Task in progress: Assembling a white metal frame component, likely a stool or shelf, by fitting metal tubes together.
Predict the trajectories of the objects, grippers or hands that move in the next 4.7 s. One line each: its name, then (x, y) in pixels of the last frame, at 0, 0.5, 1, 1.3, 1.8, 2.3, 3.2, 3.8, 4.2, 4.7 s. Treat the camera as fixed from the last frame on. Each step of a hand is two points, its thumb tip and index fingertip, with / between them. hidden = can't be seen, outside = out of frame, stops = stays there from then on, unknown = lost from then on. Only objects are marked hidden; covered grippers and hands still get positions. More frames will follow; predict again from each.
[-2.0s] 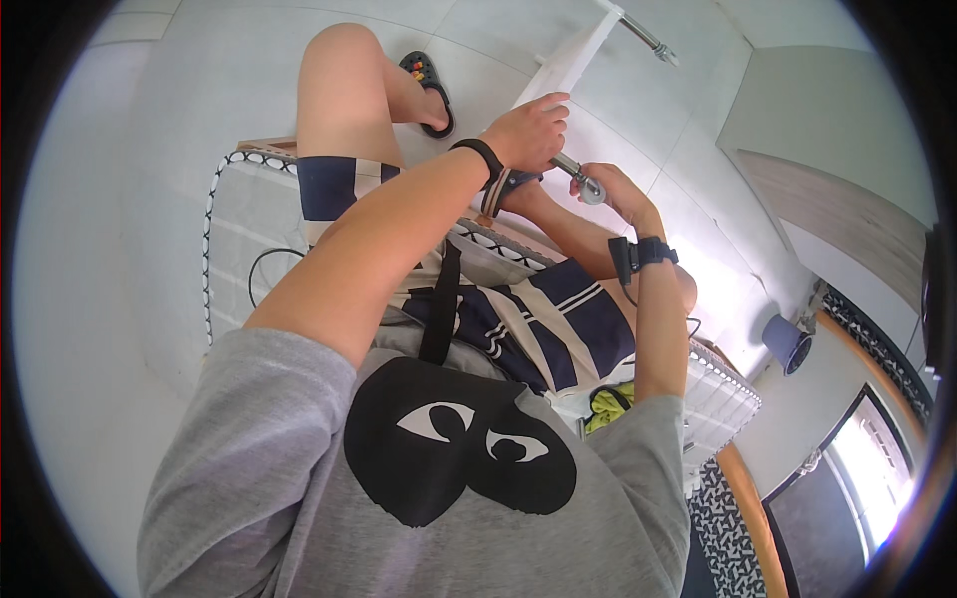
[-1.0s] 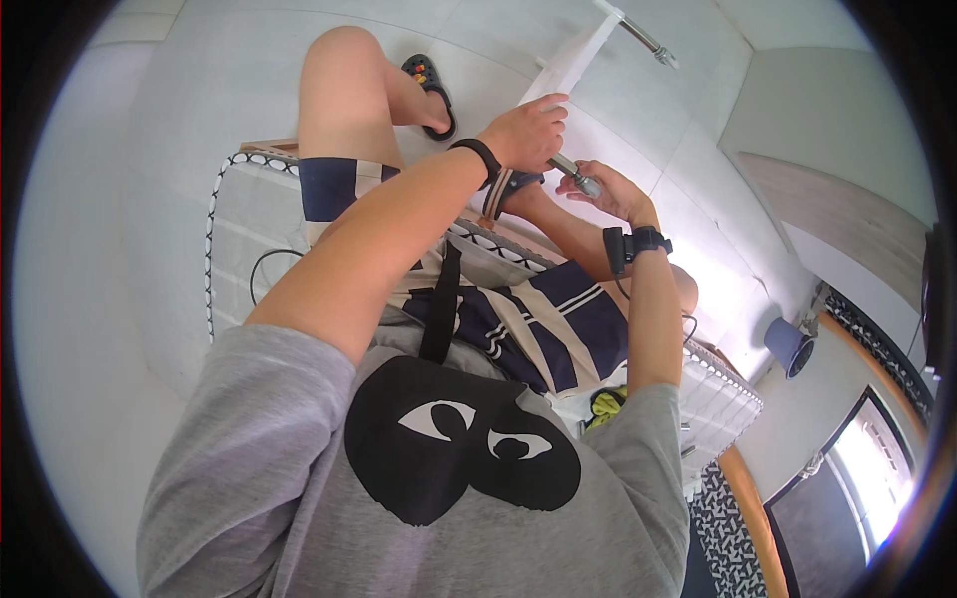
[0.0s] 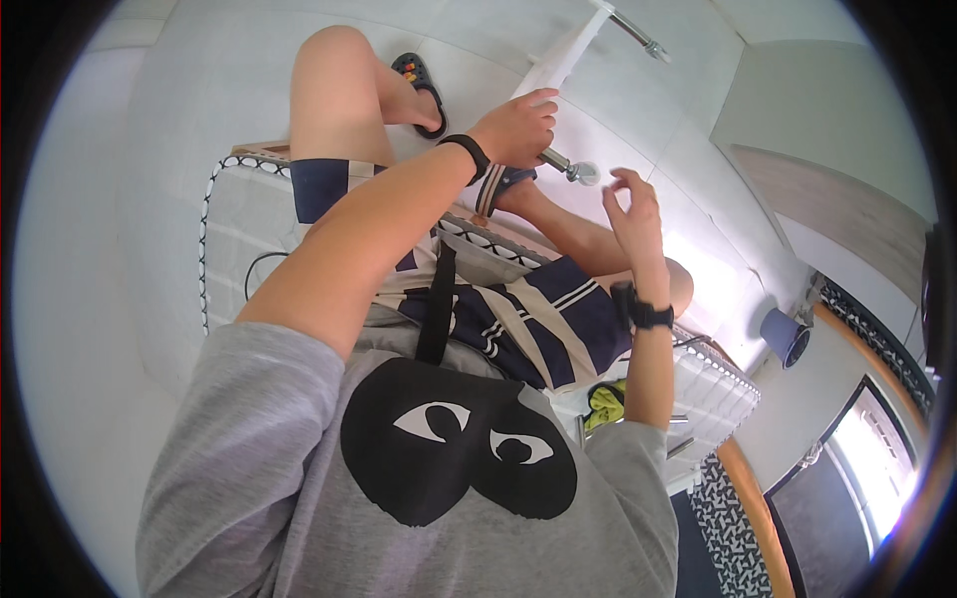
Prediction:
white shelf panel with metal tube legs: (558, 66) (558, 58) (550, 59) (547, 56) stops
right hand: (609, 193)/(617, 176) (565, 358)/(608, 360) (534, 338)/(592, 363) (533, 337)/(596, 363) (536, 338)/(595, 364) (539, 335)/(595, 363) (572, 175)/(579, 148) (573, 184)/(572, 172) (569, 181)/(575, 161) (573, 160)/(567, 171)

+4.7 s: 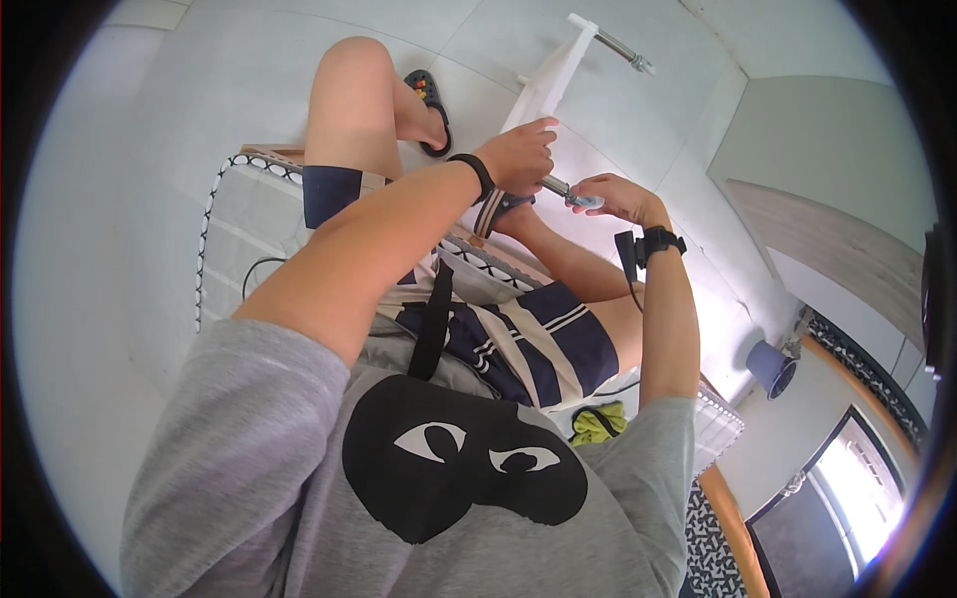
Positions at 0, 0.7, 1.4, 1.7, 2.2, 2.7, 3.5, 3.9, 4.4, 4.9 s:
right hand: (572, 190)/(566, 199) (576, 170)/(566, 186) (562, 206)/(575, 194) (570, 194)/(572, 188) stops

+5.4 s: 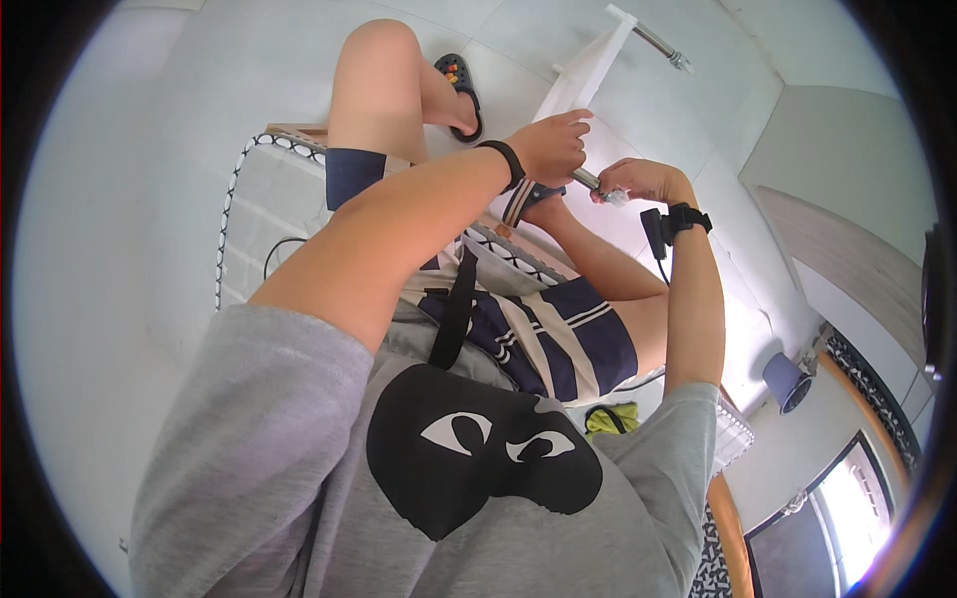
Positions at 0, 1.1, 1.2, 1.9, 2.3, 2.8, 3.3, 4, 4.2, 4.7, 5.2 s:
right hand: (600, 188)/(595, 200) (603, 184)/(595, 197) (604, 184)/(596, 196) (610, 175)/(600, 176) (605, 185)/(601, 187) (606, 179)/(600, 180) (601, 192)/(602, 185) (599, 183)/(593, 198) (601, 192)/(598, 201) (601, 185)/(597, 188) (601, 184)/(599, 192)

